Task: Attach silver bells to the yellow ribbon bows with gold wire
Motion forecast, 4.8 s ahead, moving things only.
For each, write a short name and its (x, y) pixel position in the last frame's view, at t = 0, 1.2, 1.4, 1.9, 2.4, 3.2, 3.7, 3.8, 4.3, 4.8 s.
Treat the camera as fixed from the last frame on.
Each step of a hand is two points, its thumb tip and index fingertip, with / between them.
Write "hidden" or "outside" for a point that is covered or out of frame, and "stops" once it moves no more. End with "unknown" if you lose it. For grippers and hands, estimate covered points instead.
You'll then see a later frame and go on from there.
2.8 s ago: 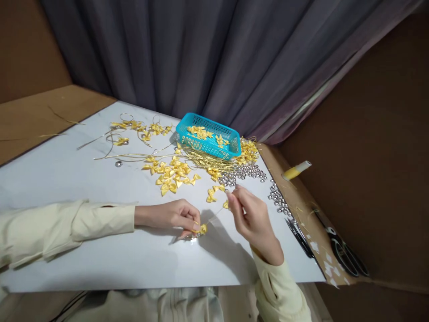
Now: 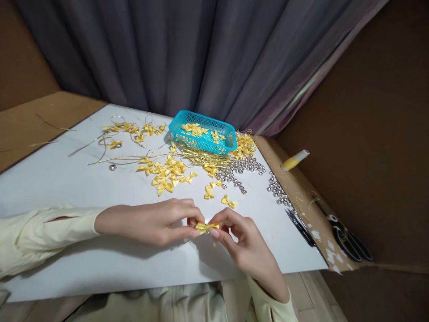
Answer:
yellow ribbon bow with silver bell: (206, 227) (201, 215) (201, 214) (204, 213) stops
thin gold wire: (207, 230) (224, 220) (221, 220) (211, 222) stops
left hand: (199, 233)/(200, 236) (200, 218)/(186, 229) (201, 218)/(186, 229) (207, 219)/(194, 232) (203, 220)/(196, 232) (204, 220)/(194, 235) stops
right hand: (211, 227)/(211, 233) (264, 224)/(254, 226) (248, 228)/(239, 226) (209, 229)/(207, 246) (213, 229)/(205, 240) (210, 228)/(200, 238) (211, 229)/(200, 241) stops

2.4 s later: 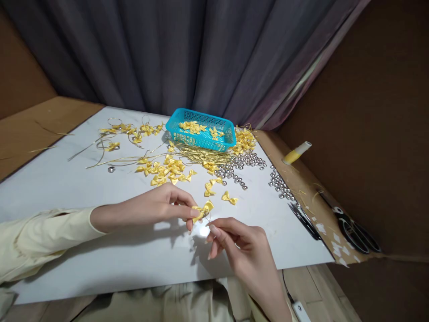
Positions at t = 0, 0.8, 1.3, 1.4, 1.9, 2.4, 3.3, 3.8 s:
right hand: (213, 226)/(206, 237) (210, 225)/(201, 236) (211, 226)/(201, 239) (211, 226)/(201, 239) (213, 228)/(199, 236) (213, 228)/(201, 238) (210, 228)/(200, 240) (204, 225)/(203, 245)

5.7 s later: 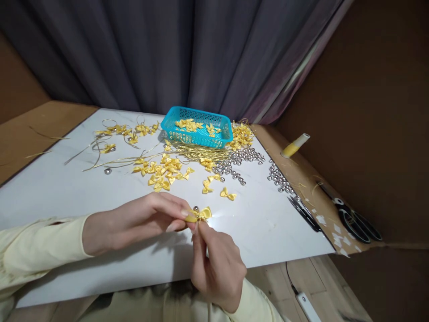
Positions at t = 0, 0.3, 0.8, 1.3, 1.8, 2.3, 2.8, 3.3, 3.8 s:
yellow ribbon bow with silver bell: hidden (196, 206) (195, 215) (194, 222) (191, 231) (192, 242) (194, 240) (203, 225) (204, 219)
thin gold wire: (198, 220) (197, 216) (193, 223) (190, 236) (195, 243) (201, 224) (214, 219) (204, 233) (201, 228)
right hand: (198, 233)/(192, 223) (198, 231)/(189, 232) (197, 231)/(188, 234) (195, 229)/(205, 238) (202, 226)/(214, 199) (214, 211)/(226, 194) (239, 190)/(248, 184) (210, 232)/(209, 231) (207, 229)/(211, 205)

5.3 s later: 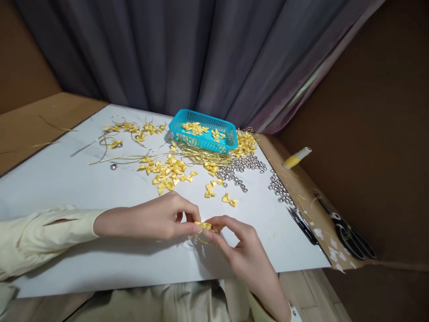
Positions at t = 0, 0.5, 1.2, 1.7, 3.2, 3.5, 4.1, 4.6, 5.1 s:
yellow ribbon bow with silver bell: (203, 226) (203, 229) (202, 229) (203, 236) (207, 216) (208, 212) (208, 207) (205, 208) (207, 214)
thin gold wire: (203, 239) (203, 242) (205, 241) (205, 254) (212, 220) (210, 218) (209, 212) (211, 209) (209, 218)
left hand: (202, 229)/(196, 237) (205, 230)/(200, 239) (203, 231)/(200, 238) (202, 238)/(196, 249) (208, 218)/(203, 227) (208, 215)/(203, 225) (207, 211)/(207, 219) (207, 211)/(202, 217) (208, 217)/(201, 225)
right hand: (206, 230)/(203, 228) (209, 232)/(199, 236) (213, 233)/(202, 235) (195, 241)/(188, 236) (213, 235)/(202, 220) (212, 222)/(210, 219) (211, 221)/(205, 224) (213, 225)/(206, 219) (215, 220)/(215, 220)

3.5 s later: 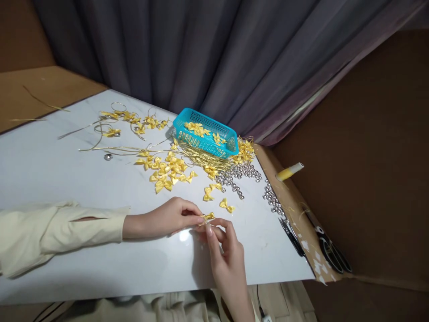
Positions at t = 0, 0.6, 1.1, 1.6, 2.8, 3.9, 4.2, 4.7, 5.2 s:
yellow ribbon bow with silver bell: (206, 216) (208, 212) (204, 212) (206, 218) (203, 222) (205, 221) (203, 225) (204, 231) (206, 236)
thin gold wire: (208, 223) (208, 216) (211, 213) (208, 223) (206, 226) (214, 223) (208, 222) (208, 227) (210, 229)
left hand: (207, 219)/(200, 230) (206, 215)/(205, 224) (207, 216)/(200, 221) (207, 222)/(198, 229) (205, 226)/(202, 231) (203, 225)/(195, 232) (200, 229)/(195, 236) (203, 233)/(195, 244) (202, 241)/(198, 255)
right hand: (212, 228)/(209, 224) (210, 226)/(203, 229) (212, 231)/(206, 224) (213, 225)/(213, 225) (211, 215)/(212, 224) (218, 228)/(214, 229) (214, 223)/(206, 220) (213, 227)/(208, 231) (212, 233)/(212, 241)

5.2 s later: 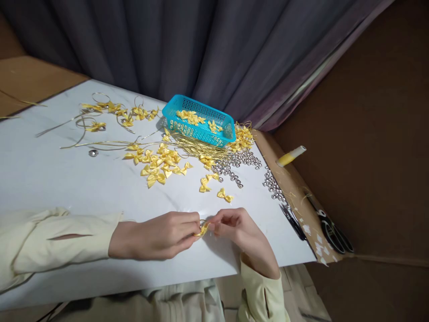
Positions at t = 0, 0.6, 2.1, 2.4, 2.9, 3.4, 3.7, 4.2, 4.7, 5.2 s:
yellow ribbon bow with silver bell: (202, 229) (202, 219) (201, 224) (201, 218) (201, 211) (202, 215) (204, 214) (209, 215) (205, 208) (205, 216)
thin gold wire: (206, 222) (209, 226) (206, 227) (205, 224) (207, 227) (200, 222) (201, 222) (204, 221) (200, 217) (205, 211)
left hand: (199, 235)/(195, 248) (198, 223)/(192, 231) (199, 226)/(193, 237) (198, 221)/(192, 230) (201, 215)/(193, 224) (202, 220)/(195, 230) (202, 220)/(196, 230) (208, 216)/(199, 226) (207, 212)/(198, 219) (207, 219)/(196, 226)
right hand: (208, 226)/(209, 233) (219, 233)/(213, 243) (213, 228)/(205, 232) (213, 232)/(203, 235) (205, 234)/(208, 237) (199, 229)/(198, 246) (200, 227)/(200, 248) (201, 226)/(196, 243) (198, 228)/(207, 238) (201, 226)/(212, 233)

